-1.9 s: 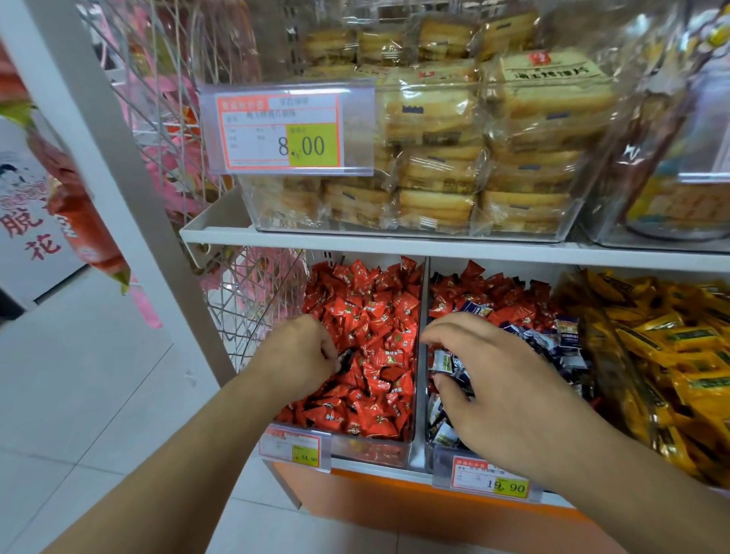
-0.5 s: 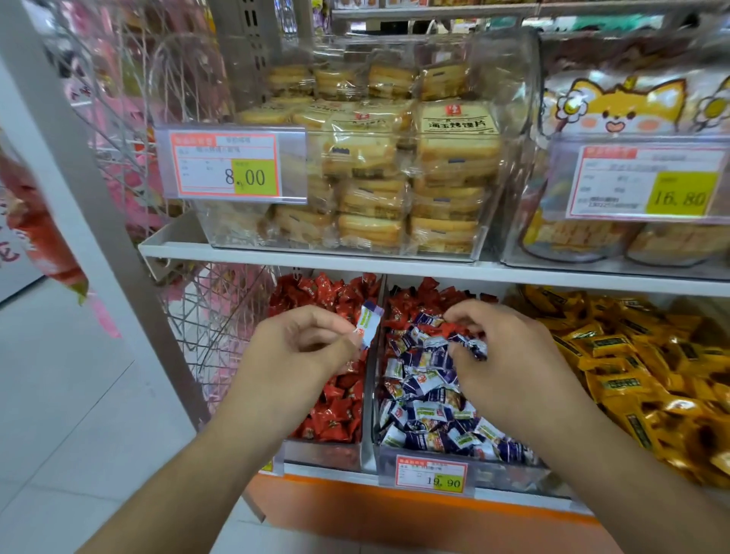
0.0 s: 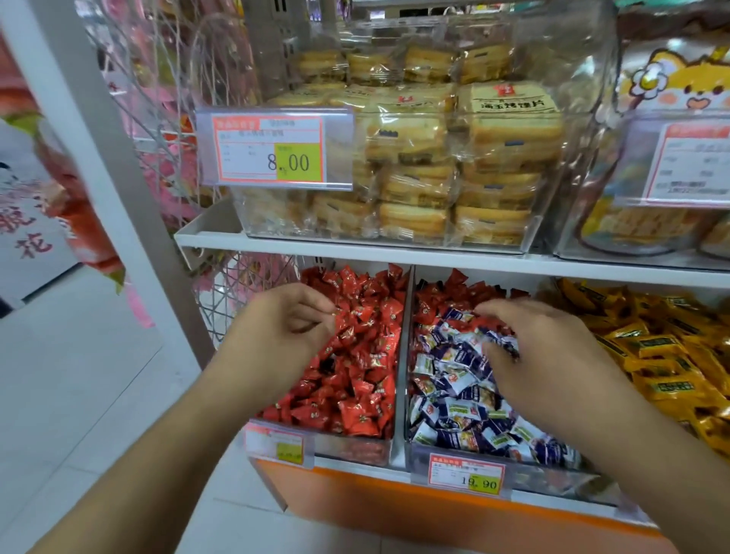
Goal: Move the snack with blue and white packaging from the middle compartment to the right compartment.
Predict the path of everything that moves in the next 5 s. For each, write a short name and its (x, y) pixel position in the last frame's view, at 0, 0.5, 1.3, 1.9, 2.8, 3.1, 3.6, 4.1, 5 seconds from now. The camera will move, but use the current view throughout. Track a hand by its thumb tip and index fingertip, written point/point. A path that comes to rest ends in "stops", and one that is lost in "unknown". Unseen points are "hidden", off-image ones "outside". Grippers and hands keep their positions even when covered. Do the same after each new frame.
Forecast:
blue and white wrapped candy: hidden hidden hidden (323, 325) (321, 350) (353, 324) (484, 346) hidden hidden
left hand: (335, 323)/(334, 316) (363, 393)/(365, 343) (344, 307)/(341, 300) (306, 326)/(326, 308) (325, 353)/(326, 345) (356, 336)/(349, 324) (349, 355)/(346, 340) (346, 380)/(356, 353) (352, 379)/(354, 374)
right hand: (481, 338)/(471, 301) (404, 369)/(387, 329) (411, 372)/(390, 341) (410, 373)/(389, 341) (414, 375)/(392, 340) (409, 365)/(390, 311) (466, 344)/(445, 324) (409, 373)/(389, 345) (412, 376)/(391, 348)

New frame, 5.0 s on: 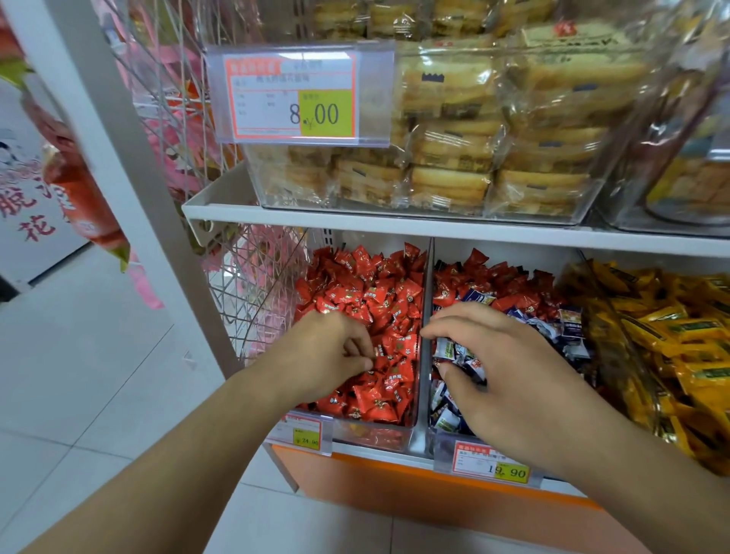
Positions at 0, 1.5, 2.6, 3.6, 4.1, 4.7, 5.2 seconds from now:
left hand: (370, 363)/(372, 358) (329, 318)/(348, 318) (386, 389)/(393, 362) (350, 377)/(378, 375) (345, 378)/(358, 373) (350, 371)/(375, 376) (344, 384)/(367, 373)
right hand: (438, 360)/(414, 331) (438, 356)/(416, 319) (433, 369)/(414, 351) stops

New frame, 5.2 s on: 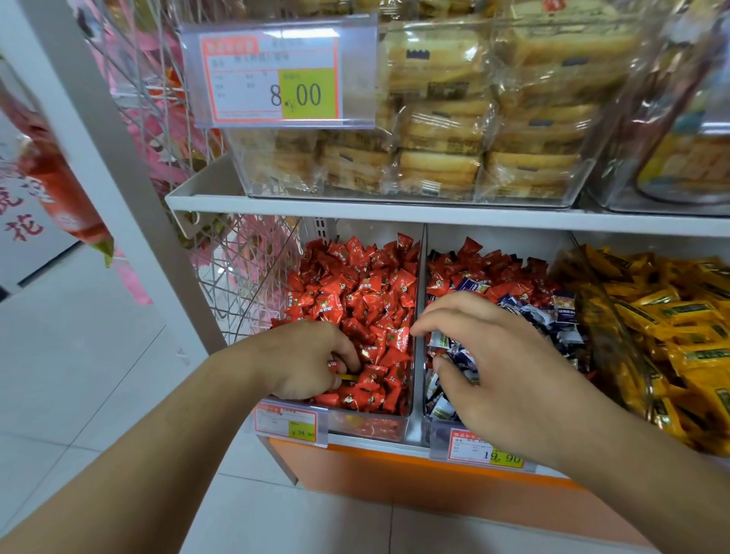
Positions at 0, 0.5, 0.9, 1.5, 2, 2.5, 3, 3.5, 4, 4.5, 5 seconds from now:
yellow wrapped candy: (346, 376) (352, 381) (367, 320) (700, 314) hidden hidden hidden hidden hidden hidden hidden
left hand: (339, 376)/(362, 365) (344, 382)/(364, 366) (369, 323)/(359, 306) (523, 329)/(477, 303) (344, 346)/(358, 335) (362, 394)/(379, 368) (345, 311)/(347, 281) (371, 391)/(382, 368) (361, 325)/(364, 303) (371, 392)/(381, 376) (362, 392)/(366, 372)
right hand: (434, 357)/(405, 336) (433, 358)/(405, 337) (429, 350)/(408, 309) (654, 304)/(669, 271) (499, 348)/(474, 297) (437, 356)/(412, 326) (446, 363)/(420, 332) (435, 370)/(402, 348) stops

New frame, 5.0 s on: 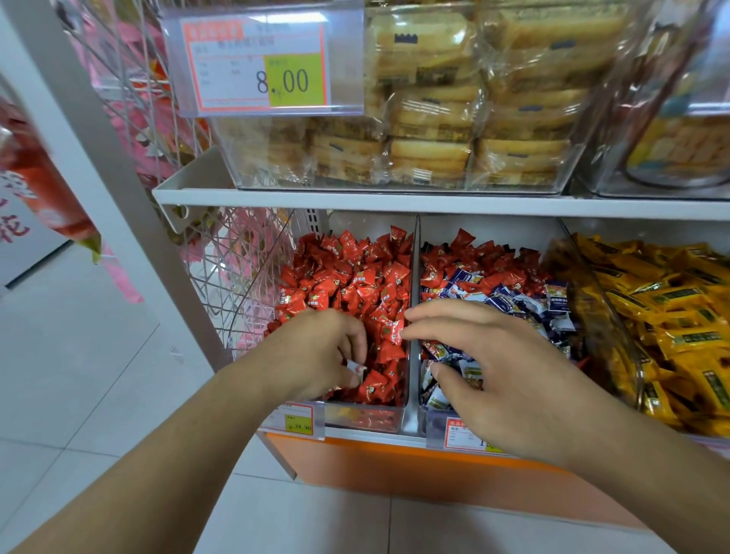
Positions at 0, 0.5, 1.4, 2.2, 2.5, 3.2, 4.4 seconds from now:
blue and white wrapped candy: (355, 369) (433, 334) hidden hidden hidden hidden hidden
blue and white wrapped candy: hidden hidden hidden hidden hidden (356, 371) (524, 306)
left hand: (358, 384)/(361, 365) (434, 337)/(419, 325) (348, 354)/(372, 329) (351, 356)/(370, 341) (342, 357)/(355, 358) (354, 377)/(364, 361) (398, 397)/(400, 350)
right hand: (433, 362)/(396, 336) (417, 357)/(407, 320) (420, 377)/(386, 351) (421, 378)/(387, 353) (421, 375)/(385, 350) (422, 380)/(387, 354) (423, 364)/(393, 324)

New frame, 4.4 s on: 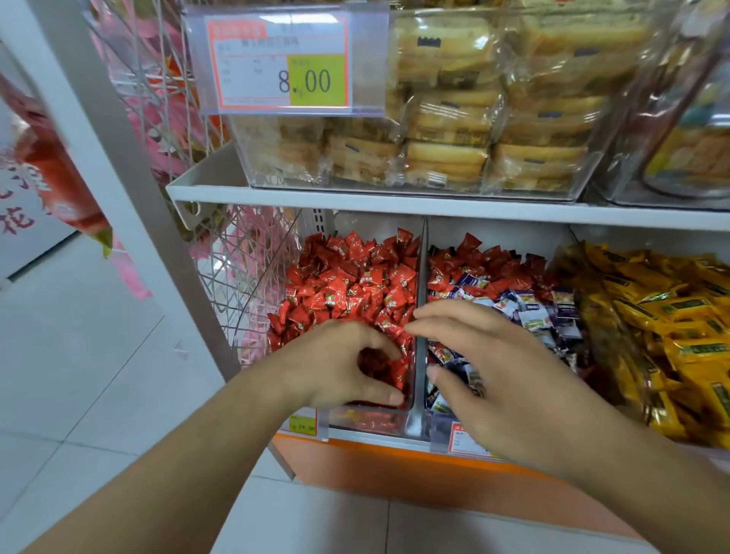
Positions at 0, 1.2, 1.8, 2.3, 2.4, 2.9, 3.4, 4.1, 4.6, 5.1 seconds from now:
yellow wrapped candy: hidden hidden hidden (353, 395) (353, 395) (366, 340) (613, 288) hidden hidden hidden
left hand: (404, 400)/(405, 353) (351, 318)/(363, 290) (379, 398)/(382, 386) (375, 353)/(379, 340) (374, 378)/(373, 367) (360, 309)/(355, 317) (489, 296)/(471, 304) (327, 363)/(341, 313) (338, 354)/(347, 349) (356, 308)/(373, 273)
right hand: (431, 368)/(401, 327) (435, 365)/(398, 336) (442, 369)/(398, 337) (443, 371)/(399, 339) (442, 370)/(398, 338) (440, 361)/(409, 315) (613, 307)/(610, 273) (436, 335)/(412, 292) (428, 347)/(403, 313) (437, 353)/(407, 316)

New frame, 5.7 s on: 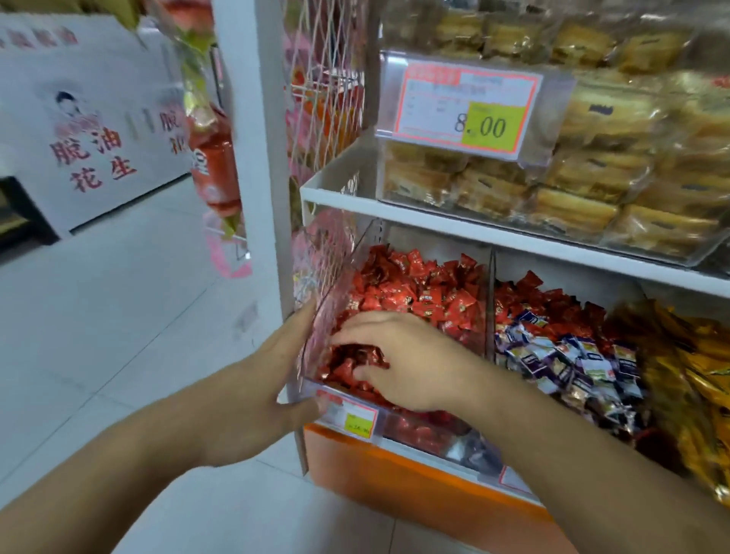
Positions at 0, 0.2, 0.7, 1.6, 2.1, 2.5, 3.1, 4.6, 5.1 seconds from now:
left hand: (334, 372)/(315, 293) (338, 335)/(317, 308) (338, 414)/(317, 293) (345, 411)/(317, 290) (339, 406)/(316, 291) stops
right hand: (353, 367)/(328, 337) (350, 381)/(334, 357) (386, 337)/(379, 315) (376, 356)/(353, 313) (385, 349)/(373, 331) (404, 327)/(389, 302) (408, 342)/(393, 330) (386, 354)/(359, 315) (400, 352)/(384, 349)

